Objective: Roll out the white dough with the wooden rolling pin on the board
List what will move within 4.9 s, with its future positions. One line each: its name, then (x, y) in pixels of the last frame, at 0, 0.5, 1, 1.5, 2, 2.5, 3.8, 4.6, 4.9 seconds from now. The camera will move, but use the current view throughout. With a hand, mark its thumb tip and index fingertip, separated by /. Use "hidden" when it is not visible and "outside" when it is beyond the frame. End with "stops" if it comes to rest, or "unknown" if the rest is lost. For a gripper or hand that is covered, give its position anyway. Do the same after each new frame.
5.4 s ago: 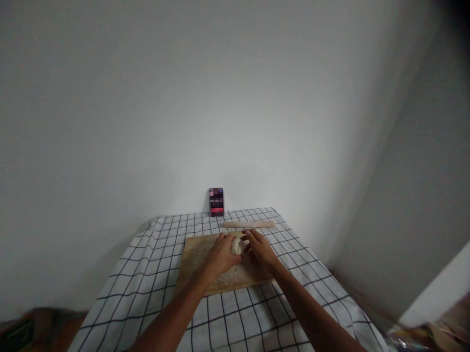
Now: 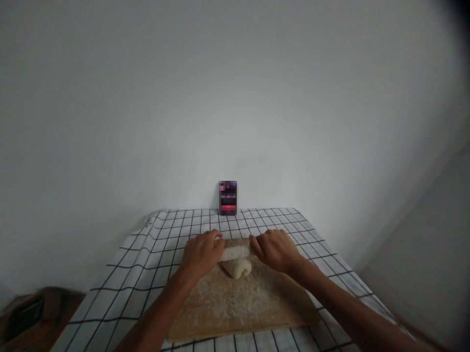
wooden rolling pin: (238, 252) (239, 259) (242, 255) (242, 255) (243, 267) (244, 270) (241, 278) (243, 257) (243, 265)
left hand: (220, 240)/(222, 240) (221, 251)/(228, 250) (220, 247)/(224, 247) (219, 251)/(224, 249) (222, 256)/(227, 251) (223, 256)/(228, 249) (233, 240)/(240, 240) (224, 248)/(231, 247) (225, 252)/(232, 248)
right hand: (249, 237)/(260, 251) (253, 247)/(262, 260) unknown

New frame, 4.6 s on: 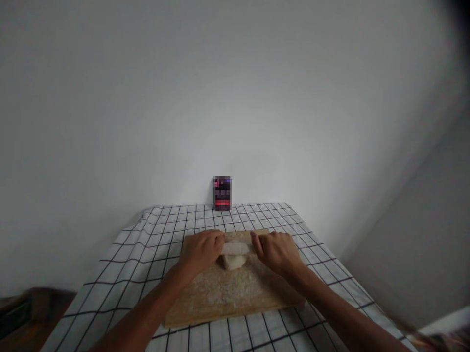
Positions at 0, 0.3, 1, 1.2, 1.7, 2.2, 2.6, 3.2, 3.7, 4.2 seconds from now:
wooden rolling pin: (236, 248) (236, 256) (237, 243) (236, 254) (235, 244) (235, 244) (237, 259) (236, 243) (236, 252) (233, 242)
left hand: (218, 241)/(224, 240) (218, 244)/(225, 241) (219, 236)/(221, 236) (217, 245)/(223, 241) (217, 238)/(221, 237) (218, 235)/(222, 233) (220, 247)/(226, 237) (219, 232)/(222, 230) (220, 244)/(226, 238) (218, 233)/(221, 233)

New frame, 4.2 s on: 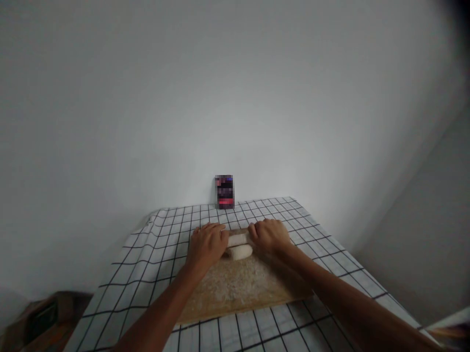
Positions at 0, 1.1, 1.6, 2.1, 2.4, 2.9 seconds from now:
wooden rolling pin: (239, 240) (239, 238) (241, 249) (238, 236) (239, 246) (237, 235)
left hand: (223, 231)/(226, 231) (225, 231)/(225, 235) (227, 243)/(229, 237) (223, 231)/(222, 236) (225, 241)/(226, 238) (222, 229)/(222, 232)
right hand: (252, 225)/(258, 235) (253, 227)/(258, 235) (254, 239)/(257, 245) (249, 224)/(255, 232) (253, 239)/(255, 245) (248, 221)/(254, 229)

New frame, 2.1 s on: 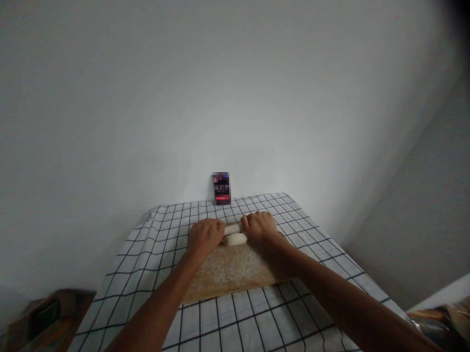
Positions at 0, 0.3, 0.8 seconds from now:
right hand: (244, 217)/(250, 225) (247, 230)/(249, 235) (243, 214)/(248, 222)

